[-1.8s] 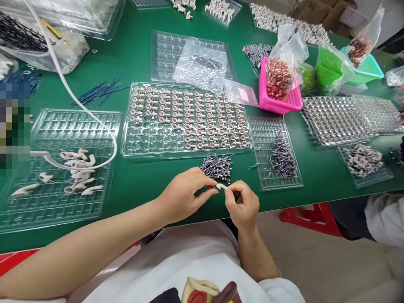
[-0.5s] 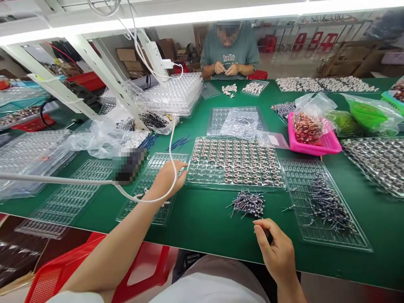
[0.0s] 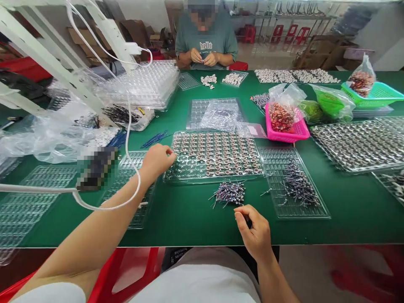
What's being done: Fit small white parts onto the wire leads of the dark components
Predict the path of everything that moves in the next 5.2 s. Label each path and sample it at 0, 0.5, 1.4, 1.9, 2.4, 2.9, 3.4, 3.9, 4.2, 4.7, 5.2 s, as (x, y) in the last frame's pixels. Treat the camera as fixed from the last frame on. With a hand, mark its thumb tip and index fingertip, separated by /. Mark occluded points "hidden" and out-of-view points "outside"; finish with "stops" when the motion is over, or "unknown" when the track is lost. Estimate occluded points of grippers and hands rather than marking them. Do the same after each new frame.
white plastic earbud shell: hidden (217, 189) (218, 192) (218, 206) (219, 204) (220, 202) (219, 201) (217, 197) (221, 194) (228, 200) (229, 201)
dark component with wire leads: hidden hidden (229, 209) (234, 211) (234, 210) (236, 211) (238, 211) (241, 211) (244, 208) stops
left hand: (174, 154)/(171, 156) (218, 191)/(219, 184) (217, 192)/(224, 196) (233, 209)/(228, 218) (233, 208)/(227, 216) (234, 209)/(229, 216) (232, 208)/(228, 214) (228, 202)/(223, 207) (223, 193)/(229, 195) (231, 204)/(239, 199) (230, 204)/(239, 203)
right hand: (239, 215)/(235, 215) (249, 208)/(245, 205) (238, 214)/(232, 212) (240, 217)/(236, 213) (238, 215)/(236, 211) (242, 216)/(239, 213) (246, 215)/(244, 214) (248, 214)/(247, 213) (251, 212)/(249, 211) (252, 212)/(250, 211) (248, 211)/(246, 211)

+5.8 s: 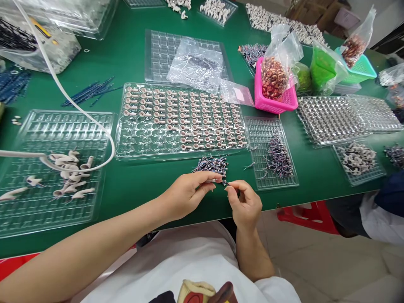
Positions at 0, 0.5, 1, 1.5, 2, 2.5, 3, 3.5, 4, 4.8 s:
white plastic earbud shell: (211, 180) (210, 179) (214, 180) (213, 183) (215, 186) (218, 187) (219, 190) (219, 190) (221, 184) (97, 156)
left hand: (213, 185)/(221, 180) (213, 184)/(219, 174) (212, 182)/(218, 179) (213, 184)/(215, 182) (216, 188)/(218, 185) (218, 190)/(218, 186) (219, 192)/(220, 191) (218, 191)/(219, 193) (216, 189)/(217, 184) (91, 163)/(98, 166)
right hand: (230, 188)/(228, 188) (228, 189)/(227, 189) (227, 189)/(225, 189) (224, 189)/(222, 190) (223, 190)/(220, 189) (223, 193)/(222, 188) (222, 194)/(222, 193) (221, 194)/(221, 193) (227, 189)/(226, 190) (226, 192)/(222, 191)

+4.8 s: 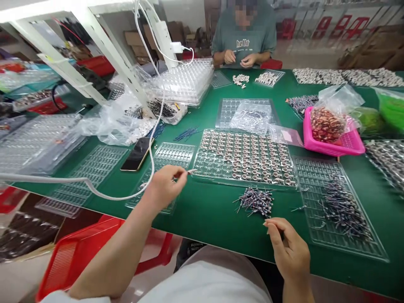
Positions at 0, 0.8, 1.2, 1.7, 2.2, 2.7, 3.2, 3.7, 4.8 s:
white plastic earbud shell: (190, 172) hidden hidden hidden (158, 176) stops
white plastic earbud shell: hidden hidden hidden (242, 180) (251, 200) (244, 205) (242, 208) (242, 208) (238, 198)
dark component with wire leads: hidden hidden hidden (271, 220) (264, 217) (258, 217) (259, 218) (261, 219) (265, 220)
left hand: (185, 175)/(186, 178) (191, 174)/(192, 172) (228, 160)/(225, 161) (242, 181)/(238, 183) (252, 201)/(255, 204) (252, 209)/(253, 212) (258, 215)/(250, 221) (258, 214)/(252, 221) (249, 201)/(246, 208)
right hand: (271, 227)/(267, 225) (270, 228)/(265, 226) (271, 227)/(266, 227) (278, 225)/(275, 223) (273, 223)/(269, 223) (263, 224)/(261, 219) (263, 224)/(262, 220) (265, 225)/(264, 225) (273, 226)/(272, 228)

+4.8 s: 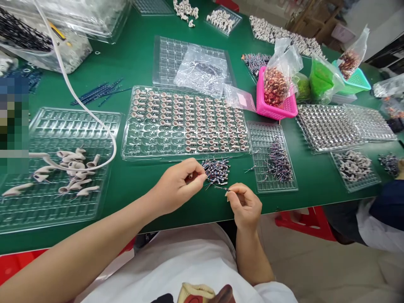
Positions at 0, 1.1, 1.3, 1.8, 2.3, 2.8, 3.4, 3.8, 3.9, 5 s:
white plastic earbud shell: (193, 175) (213, 181) (213, 182) (215, 183) (215, 185) (215, 186) (216, 188) (218, 190) stops
left hand: (205, 176)/(202, 184) (213, 181)/(222, 179) (213, 182)/(222, 180) (212, 186)/(222, 182) (212, 187)/(225, 182) (212, 187)/(225, 182) (213, 189)/(226, 184) (213, 192)/(229, 184) (213, 192)/(229, 185) (215, 196)/(227, 181)
right hand: (230, 192)/(229, 194) (230, 191)/(228, 191) (230, 191)/(228, 191) (224, 192)/(222, 192) (223, 192)/(221, 191) (223, 192)/(221, 191) (221, 195)/(220, 189) (222, 196)/(224, 192) stops

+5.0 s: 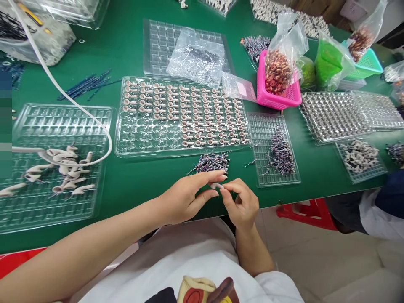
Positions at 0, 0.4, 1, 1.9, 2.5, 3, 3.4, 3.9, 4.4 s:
white plastic earbud shell: (217, 186) (221, 182) (151, 162) hidden hidden hidden hidden hidden hidden
white plastic earbud shell: hidden hidden hidden hidden (197, 163) (209, 171) (205, 175) (201, 179) (202, 181)
dark component with wire leads: hidden hidden hidden hidden (223, 180) (221, 183) (216, 190) (219, 187) (220, 190)
left hand: (213, 191)/(225, 176) (213, 185)/(214, 184) (137, 165)/(143, 167) (129, 109)/(126, 112) (197, 165)/(199, 154) (212, 172)/(215, 170) (212, 182)/(216, 182) (215, 184)/(212, 190) (220, 188)/(211, 192)
right hand: (223, 190)/(222, 189) (227, 186)/(226, 190) (224, 190)/(222, 187) (224, 190)/(220, 189) (230, 183)/(226, 180) (230, 186)/(226, 188) (222, 193)/(219, 194) (222, 192)/(222, 186) (225, 190)/(223, 191)

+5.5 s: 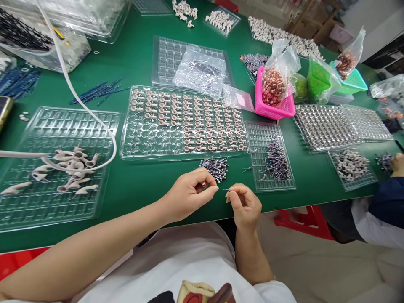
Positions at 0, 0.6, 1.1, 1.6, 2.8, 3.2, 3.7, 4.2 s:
white plastic earbud shell: (203, 184) (210, 177) (215, 181) (215, 182) (212, 179) (212, 179) (216, 180) (217, 184)
left hand: (216, 187)/(213, 193) (213, 177)/(218, 179) (217, 182)/(222, 182) (217, 182)/(223, 183) (218, 179)/(218, 180) (217, 179)/(219, 180) (216, 182)/(218, 180) (216, 186)/(218, 183)

